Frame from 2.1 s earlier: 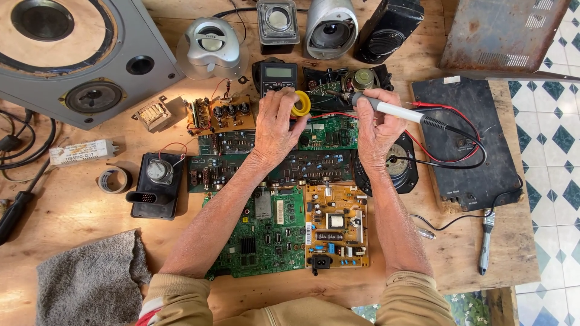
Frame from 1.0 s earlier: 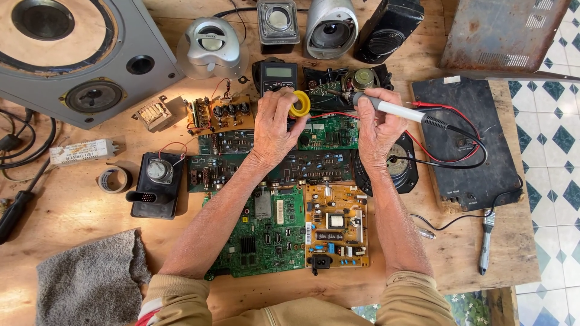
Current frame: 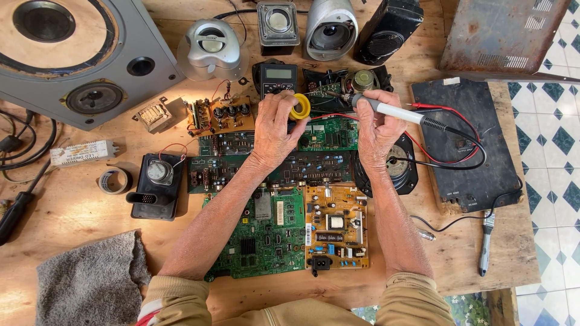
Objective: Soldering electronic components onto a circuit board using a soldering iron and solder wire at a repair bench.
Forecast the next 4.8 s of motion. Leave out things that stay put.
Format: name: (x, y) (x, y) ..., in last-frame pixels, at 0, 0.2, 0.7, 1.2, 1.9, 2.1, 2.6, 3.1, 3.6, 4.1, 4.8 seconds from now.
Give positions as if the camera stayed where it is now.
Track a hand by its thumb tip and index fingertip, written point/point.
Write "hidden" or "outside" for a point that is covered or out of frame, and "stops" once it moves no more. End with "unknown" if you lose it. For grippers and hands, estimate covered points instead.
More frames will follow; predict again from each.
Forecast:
yellow solder wire spool: (299, 106) (299, 106) (299, 106) (299, 107) (299, 108) (299, 108) (300, 107) (300, 106) (300, 106) (298, 105) (284, 103)
left hand: (306, 115)/(297, 104) (307, 114)/(298, 103) (308, 114)/(297, 103) (308, 116)/(298, 103) (307, 117)/(298, 105) (308, 117)/(298, 105) (307, 115)/(298, 104) (309, 114)/(298, 104) (308, 114)/(297, 104) (307, 114)/(295, 103) (295, 111)/(280, 103)

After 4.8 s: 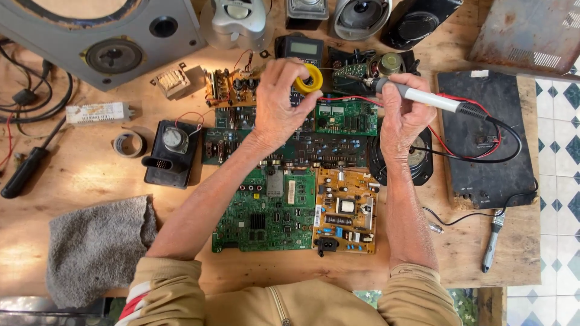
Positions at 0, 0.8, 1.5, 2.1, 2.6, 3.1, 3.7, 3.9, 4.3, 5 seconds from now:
yellow solder wire spool: (308, 79) (255, 138) (267, 132) (266, 132) (267, 130) (268, 131) (269, 127) (271, 131) stops
white and grey soldering iron: (413, 94) (354, 131) (356, 128) (354, 128) (353, 127) (355, 127) (359, 126) (357, 127) (354, 128) (353, 127)
left hand: (319, 88)/(304, 78) (265, 146)/(253, 143) (275, 140)/(264, 138) (275, 139)/(264, 137) (275, 137)/(264, 137) (276, 138)/(265, 136) (276, 136)/(269, 133) (275, 141)/(271, 136) stops
right hand: (390, 84)/(391, 79) (327, 126)/(331, 119) (328, 121)/(332, 117) (327, 123)/(329, 118) (326, 123)/(328, 118) (329, 120)/(332, 115) (333, 119)/(335, 114) (331, 120)/(333, 115) stops

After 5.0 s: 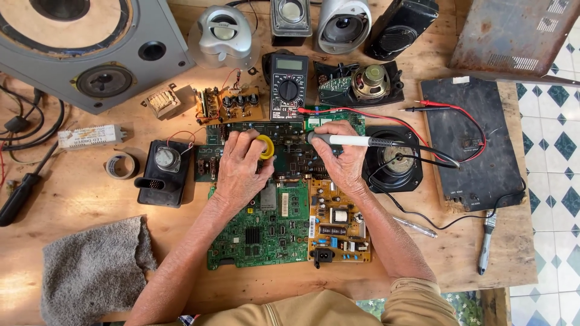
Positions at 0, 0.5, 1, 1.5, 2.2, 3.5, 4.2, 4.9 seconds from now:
yellow solder wire spool: (263, 148) (260, 148) (245, 149) (249, 150) (244, 153) stops
white and grey soldering iron: (340, 139) (339, 140) (339, 143) (342, 147) (337, 148) (334, 156) stops
left hand: (267, 156)/(263, 151) (266, 156)/(259, 149) (253, 156)/(241, 154) (257, 158)/(245, 155) (253, 160)/(242, 153) (248, 163)/(236, 151) stops
right hand: (314, 135)/(316, 130) (313, 136)/(315, 130) (314, 138)/(315, 133) (315, 139)/(317, 134) (310, 141)/(313, 137) (307, 149)/(310, 144) (303, 148)/(306, 142) (311, 142)/(313, 138)

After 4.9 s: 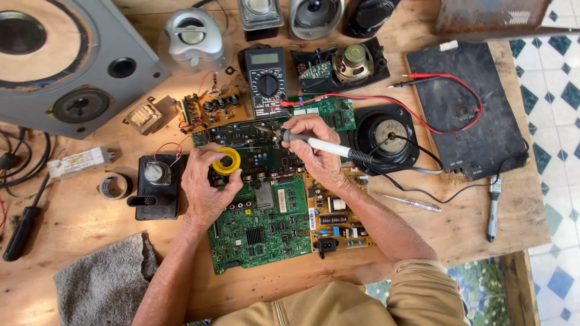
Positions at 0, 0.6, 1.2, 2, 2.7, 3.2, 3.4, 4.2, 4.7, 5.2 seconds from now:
white and grey soldering iron: (317, 144) (311, 144) (313, 138) (325, 132) (312, 138) (312, 137) (312, 137) (320, 139) (321, 139) (312, 142)
right hand: (293, 137)/(295, 132) (283, 143)/(286, 133) (287, 138)/(290, 128) (302, 131)/(308, 122) (287, 138)/(292, 128) (288, 137)/(292, 131) (288, 136)/(292, 131) (295, 136)/(300, 128) (295, 136)/(301, 128) (288, 138)/(293, 130)

